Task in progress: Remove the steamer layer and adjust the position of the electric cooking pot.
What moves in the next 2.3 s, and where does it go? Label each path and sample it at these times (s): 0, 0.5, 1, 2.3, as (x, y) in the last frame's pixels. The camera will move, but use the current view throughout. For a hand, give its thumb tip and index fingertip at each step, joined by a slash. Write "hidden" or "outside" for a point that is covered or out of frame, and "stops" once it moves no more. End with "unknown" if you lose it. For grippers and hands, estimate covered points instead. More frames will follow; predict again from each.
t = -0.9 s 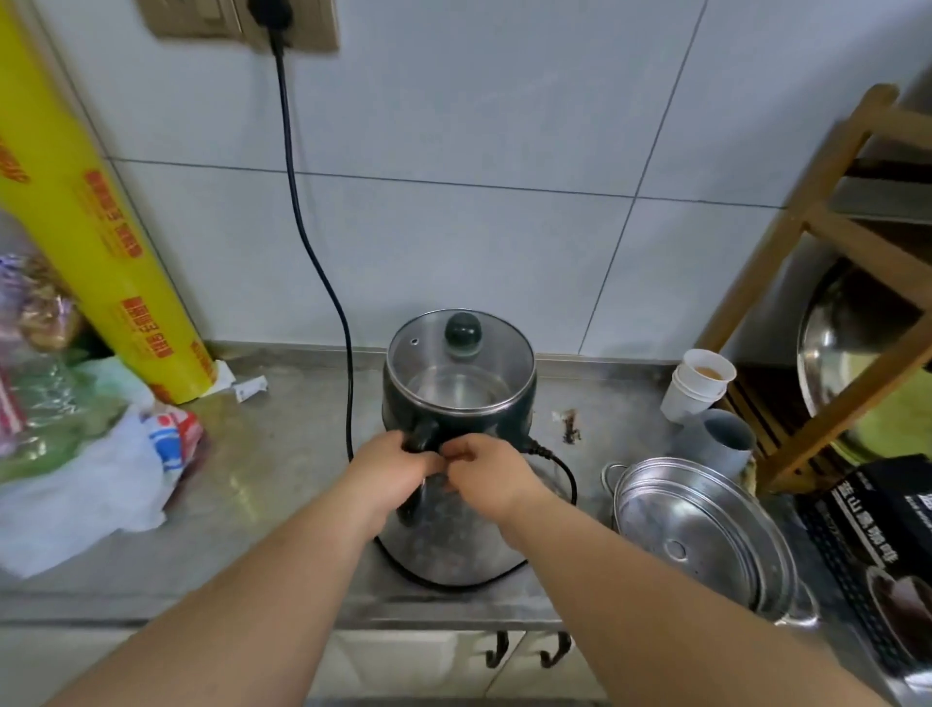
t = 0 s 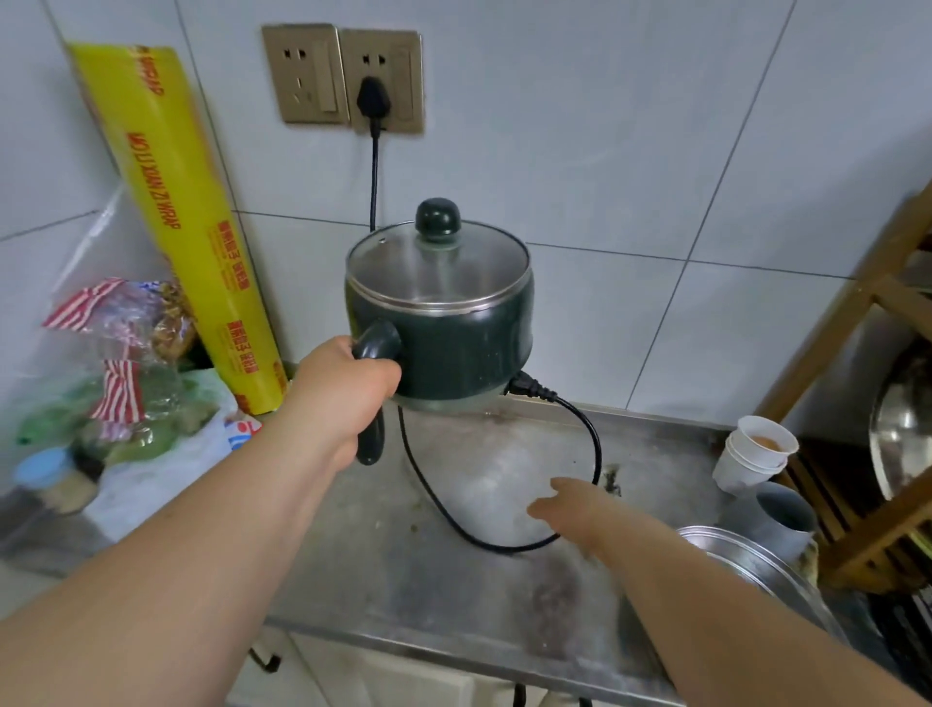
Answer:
dark green electric cooking pot with glass lid: (440, 313) (385, 391) (427, 451) (460, 464)
black power cord: (473, 541) (526, 406) (532, 414) (565, 428)
left hand: (395, 378)/(390, 353) (356, 463)/(356, 449) (449, 533)/(442, 527) (386, 433)/(378, 420)
right hand: (537, 506)/(548, 491) (586, 430)/(579, 422) (591, 433)/(584, 432) (537, 518)/(533, 501)

